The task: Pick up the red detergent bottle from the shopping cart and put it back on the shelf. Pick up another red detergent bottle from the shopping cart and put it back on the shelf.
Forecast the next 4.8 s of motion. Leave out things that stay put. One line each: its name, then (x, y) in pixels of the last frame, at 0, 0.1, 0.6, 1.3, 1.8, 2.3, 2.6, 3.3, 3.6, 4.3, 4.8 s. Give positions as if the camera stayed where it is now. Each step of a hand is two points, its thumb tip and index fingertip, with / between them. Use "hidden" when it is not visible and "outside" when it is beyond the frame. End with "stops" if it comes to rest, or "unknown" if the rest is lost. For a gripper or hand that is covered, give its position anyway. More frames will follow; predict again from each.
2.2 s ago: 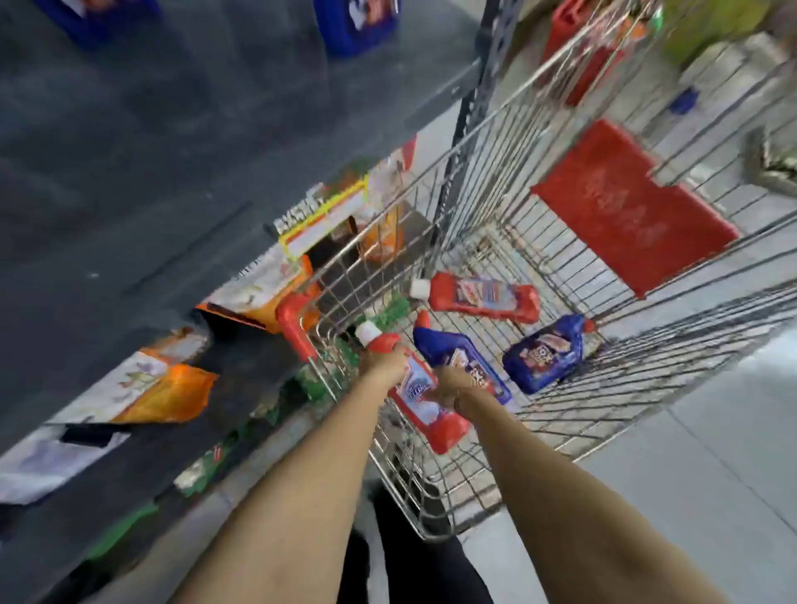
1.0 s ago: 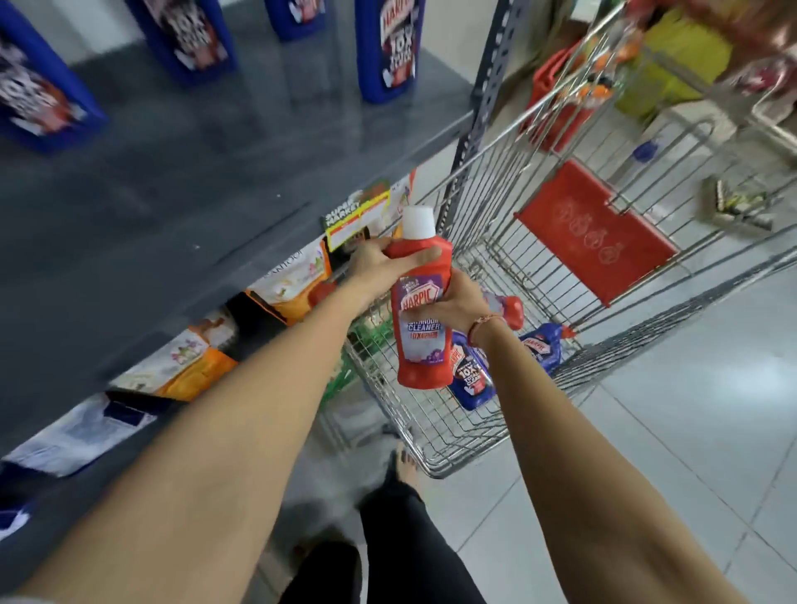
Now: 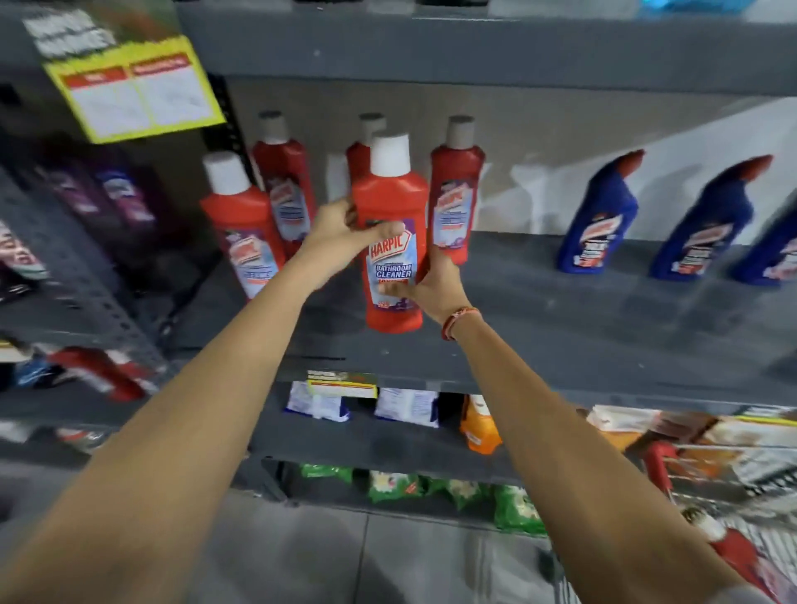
red Harpic bottle with white cap: (392, 240) (369, 245) (367, 251) (377, 262) stops
red Harpic bottle with white cap: (743, 557) (743, 557) (743, 557) (743, 557) (743, 557) (773, 578) (771, 584) outside outside (574, 257) (483, 261)
left hand: (397, 233)/(386, 213) (372, 244)/(363, 222) (368, 277)/(359, 253) (504, 351)/(479, 330) outside/(794, 506) (779, 588)/(747, 577) (775, 561)/(774, 588) outside/(796, 553) outside (584, 264)/(577, 242) (486, 269)/(477, 245)
right hand: (378, 291)/(405, 257) (361, 295)/(388, 259) (365, 307)/(386, 278) (581, 341)/(593, 327) outside outside outside outside outside (546, 312)/(569, 278) (465, 312)/(486, 280)

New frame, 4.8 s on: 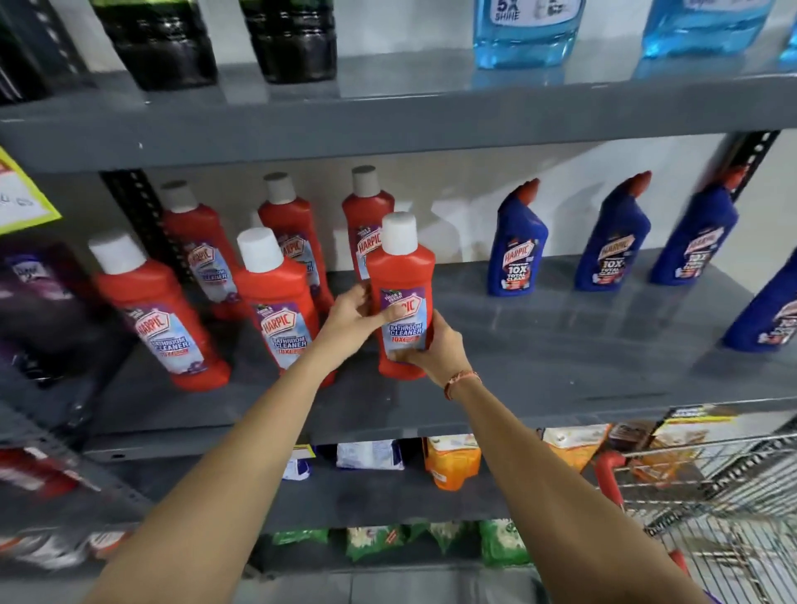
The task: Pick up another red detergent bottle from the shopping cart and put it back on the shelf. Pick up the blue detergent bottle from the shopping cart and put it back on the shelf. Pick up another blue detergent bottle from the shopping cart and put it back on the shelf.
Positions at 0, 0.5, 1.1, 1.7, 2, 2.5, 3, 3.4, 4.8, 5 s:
red Harpic bottle with white cap: (402, 301) (402, 320) stops
blue Harpic bottle with red nozzle: outside outside outside outside (763, 582) outside (580, 308) (562, 308) hidden hidden
left hand: (402, 311)/(392, 288) (458, 371)/(447, 349) (715, 542)/(697, 536) outside (788, 572)/(744, 556) outside/(794, 367) (604, 320)/(571, 292) (580, 316)/(531, 286) outside outside
right hand: (390, 355)/(411, 319) (510, 346)/(519, 343) (734, 572)/(743, 580) outside (747, 584)/(763, 572) (777, 411)/outside (576, 343)/(599, 299) (569, 348)/(582, 301) outside outside

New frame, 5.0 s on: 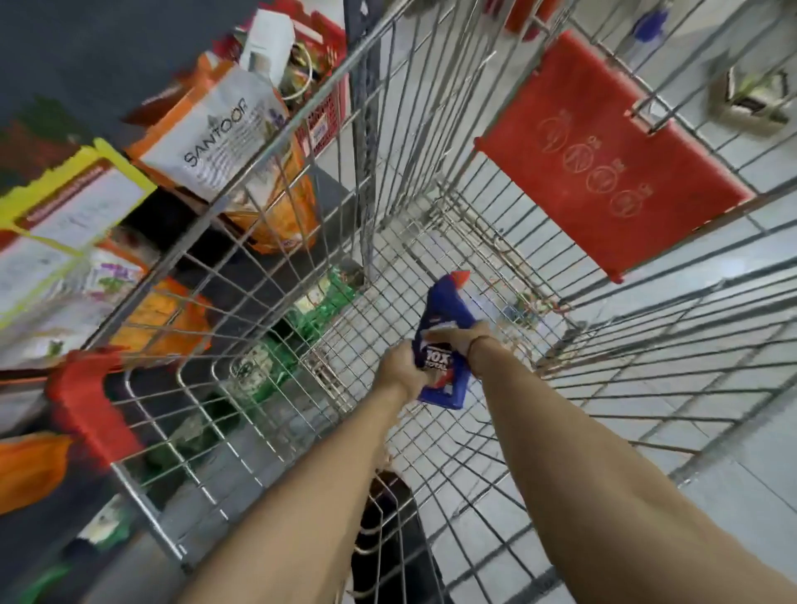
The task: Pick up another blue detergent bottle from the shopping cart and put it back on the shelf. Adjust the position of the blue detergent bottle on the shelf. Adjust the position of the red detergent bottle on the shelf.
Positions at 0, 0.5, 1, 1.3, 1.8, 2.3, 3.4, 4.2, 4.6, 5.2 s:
blue Harpic bottle with red nozzle: (445, 345) (394, 298) hidden hidden outside outside outside stops
left hand: (441, 373)/(427, 358) (380, 308)/(371, 302) unknown
right hand: (416, 333)/(448, 332) (391, 306)/(411, 283) unknown

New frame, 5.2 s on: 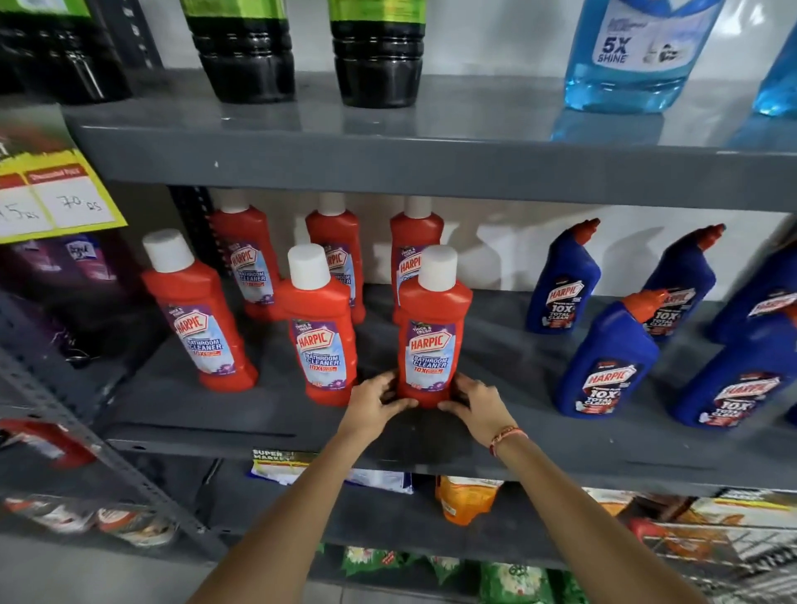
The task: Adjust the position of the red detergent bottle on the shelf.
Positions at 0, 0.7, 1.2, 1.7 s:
left hand: (417, 402)/(406, 372) (350, 393)/(346, 382) (315, 386)/(310, 363) (313, 393)/(306, 368)
right hand: (438, 402)/(442, 374) (400, 412)/(406, 393) (326, 389)/(339, 362) (324, 389)/(334, 363)

